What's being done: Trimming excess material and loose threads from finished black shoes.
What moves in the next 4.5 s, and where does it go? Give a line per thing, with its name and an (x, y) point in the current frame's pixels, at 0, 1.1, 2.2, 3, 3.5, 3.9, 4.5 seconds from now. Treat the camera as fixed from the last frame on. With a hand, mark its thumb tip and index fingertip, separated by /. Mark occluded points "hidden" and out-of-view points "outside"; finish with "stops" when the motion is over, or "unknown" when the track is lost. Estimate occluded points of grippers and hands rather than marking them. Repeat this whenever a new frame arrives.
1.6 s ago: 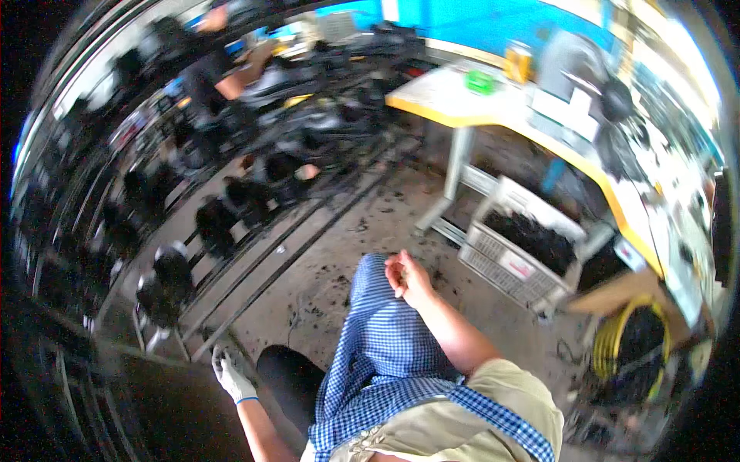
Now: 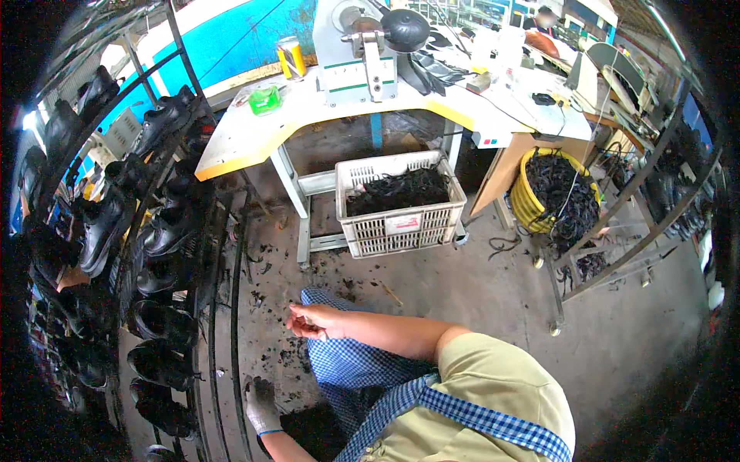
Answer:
small trimming knife: hidden (242, 203) (182, 125) hidden hidden hidden hidden
left hand: (248, 384)/(251, 377) (264, 394)/(260, 386) (271, 401)/(264, 392) (259, 375)/(260, 371) (263, 370)/(261, 363) (262, 373)/(260, 366) (285, 382)/(279, 376)
right hand: (293, 305)/(291, 327) (231, 220)/(231, 233) (176, 137)/(180, 147) (147, 55)/(161, 47) (154, 57)/(167, 46) (173, 39)/(176, 27) (165, 43)/(171, 39)

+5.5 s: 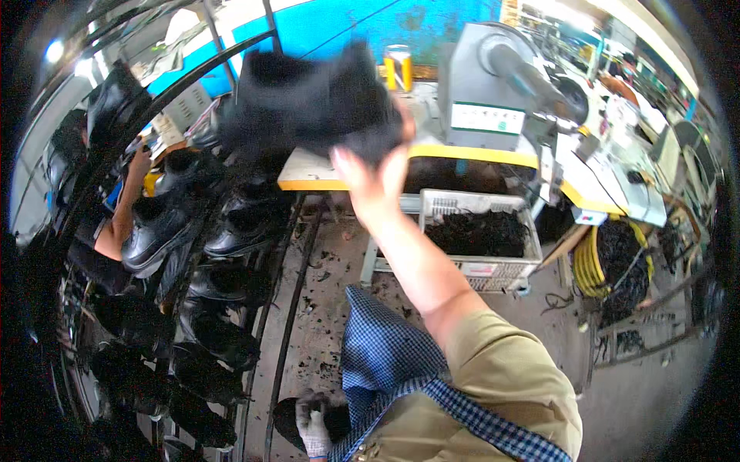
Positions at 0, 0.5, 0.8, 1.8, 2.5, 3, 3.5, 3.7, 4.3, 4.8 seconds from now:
small trimming knife: hidden hidden hidden (336, 408) hidden hidden (327, 381) (358, 396) hidden hidden
black leather shoe: (312, 106) (330, 398) (329, 406) (337, 411) (333, 406) (335, 391) (320, 394) (322, 396) (320, 396) (325, 389)
left hand: (318, 409)/(307, 394) (309, 402)/(305, 391) (329, 416)/(316, 400) (332, 410)/(339, 399) (339, 423)/(330, 402) (338, 418)/(336, 396) (336, 406)/(323, 391) (338, 406)/(327, 392) stops
right hand: (327, 153)/(384, 98) (352, 411)/(327, 372) (338, 398)/(328, 387) (347, 402)/(343, 396) (336, 392)/(339, 387) (341, 385)/(343, 384) (346, 387)/(333, 381) (347, 390)/(336, 388) (340, 379)/(339, 376) (336, 396)/(334, 393)

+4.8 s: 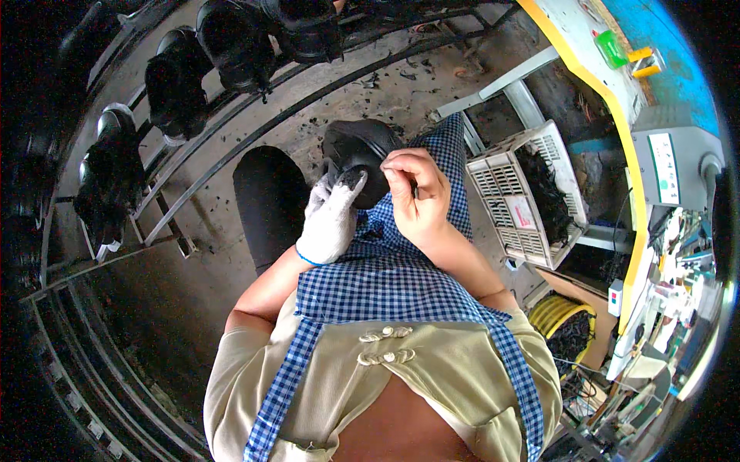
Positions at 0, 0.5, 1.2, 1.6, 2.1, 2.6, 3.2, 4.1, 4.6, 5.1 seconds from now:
small trimming knife: hidden (400, 129) (384, 141) (382, 147) (397, 157) (400, 160) (395, 156) (416, 142) (408, 145) (399, 148)
black leather shoe: (361, 156) (350, 141) (340, 145) (345, 159) (347, 153) (344, 154) (330, 153) (359, 146) (352, 161) (310, 185)
left hand: (353, 183)/(359, 164) (347, 178)/(338, 141) (352, 172)/(354, 159) (374, 191)/(377, 181) (361, 183)/(352, 189) (364, 190)/(359, 169) (370, 192)/(371, 173) (387, 231)/(394, 201) (271, 130)/(253, 100) (311, 161)/(291, 107)
right hand: (382, 173)/(388, 168) (403, 152)/(409, 120) (423, 180)/(409, 158) (415, 176)/(400, 155) (427, 192)/(417, 170) (430, 190)/(416, 171) (424, 188)/(409, 167) (407, 199)/(404, 149) (435, 206)/(419, 184) (408, 163)/(400, 146)

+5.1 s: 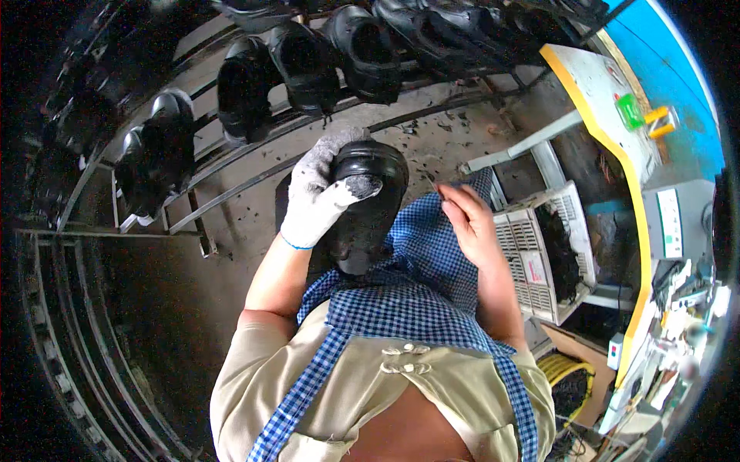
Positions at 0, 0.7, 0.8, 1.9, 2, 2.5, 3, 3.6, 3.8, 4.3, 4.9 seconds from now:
small trimming knife: (438, 191) (409, 246) (408, 246) (459, 249) (463, 251) (480, 249) (502, 210) (518, 183) (516, 195) hidden hidden
black leather shoe: (364, 206) (381, 248) (382, 248) (351, 193) (358, 194) (383, 208) (406, 185) (422, 181) (424, 173) (511, 100) hidden
left hand: (371, 185)/(359, 136) (416, 241)/(406, 205) (415, 240)/(406, 205) (254, 142)/(285, 125) (258, 150)/(293, 132) (290, 176)/(322, 163) (314, 175)/(332, 168) (327, 175)/(348, 170) (354, 207)/(361, 169) (416, 208)/(412, 159) (332, 181)/(350, 172)
right hand: (444, 205)/(439, 189) (440, 224)/(444, 219) (439, 223)/(443, 217) (431, 254)/(454, 209) (433, 253)/(454, 211) (450, 258)/(471, 208) (474, 213)/(488, 181) (496, 196)/(503, 174) (488, 197)/(504, 173) (479, 187)/(491, 174) unknown

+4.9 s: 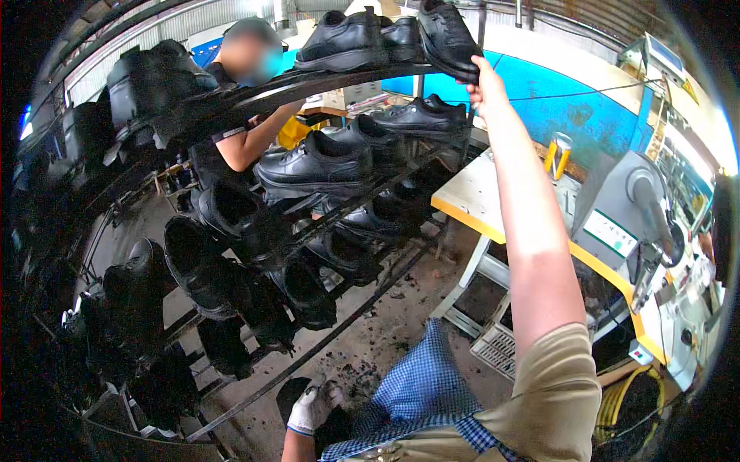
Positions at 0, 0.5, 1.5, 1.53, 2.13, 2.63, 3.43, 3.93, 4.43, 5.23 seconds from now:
small trimming knife: hidden hidden (492, 318) (466, 323) (397, 386) (415, 358) (405, 358) (398, 393) (362, 409) (379, 391)
black leather shoe: (400, 39) (407, 102) (415, 322) (400, 337) (339, 388) (341, 389) (353, 368) (334, 375) (328, 366) (338, 369)
left hand: (314, 389)/(326, 377) (309, 385)/(326, 375) (329, 391)/(327, 373) (329, 389)/(325, 368) (362, 408)/(365, 388) (360, 405)/(364, 391) (390, 442)/(386, 423) (334, 388)/(332, 367) (342, 399)/(332, 382) (349, 394)/(341, 378)
right hand: (475, 58)/(469, 70) (461, 42)/(465, 52) (457, 336)/(477, 286) (425, 347)/(444, 296) (376, 394)/(368, 372) (384, 375)/(384, 366) (409, 393)/(400, 363) (387, 427)/(383, 372) (365, 392)/(359, 386) (370, 383)/(375, 379)

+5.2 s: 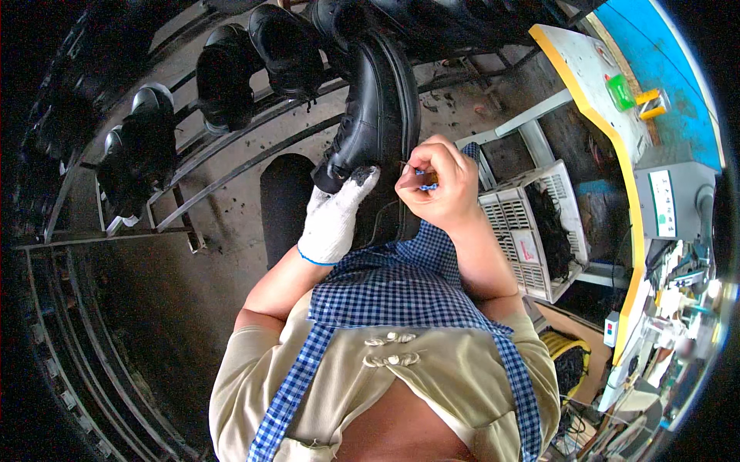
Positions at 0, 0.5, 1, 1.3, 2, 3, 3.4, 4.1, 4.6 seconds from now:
small trimming knife: (414, 182) (412, 215) (405, 196) (415, 196) (466, 158) (497, 156) (421, 181) (384, 184) (391, 191)
black leather shoe: (373, 133) (377, 138) (373, 134) (373, 141) (363, 141) (416, 151) (366, 209) (364, 222) (365, 222)
left hand: (372, 175)/(369, 150) (376, 173)/(373, 148) (366, 169)/(366, 143) (368, 168)/(370, 143) (356, 155)/(357, 133) (353, 232)/(360, 208) (368, 196)/(364, 143) (371, 206)/(367, 163) (377, 209)/(375, 170)
right hand: (405, 169)/(418, 163) (414, 171)/(420, 168) (399, 172)/(401, 153) (403, 162)/(409, 156) (431, 168)/(437, 148) (436, 162)/(457, 137) (387, 200)/(399, 148) (435, 204)/(404, 189) (435, 209)/(411, 194)

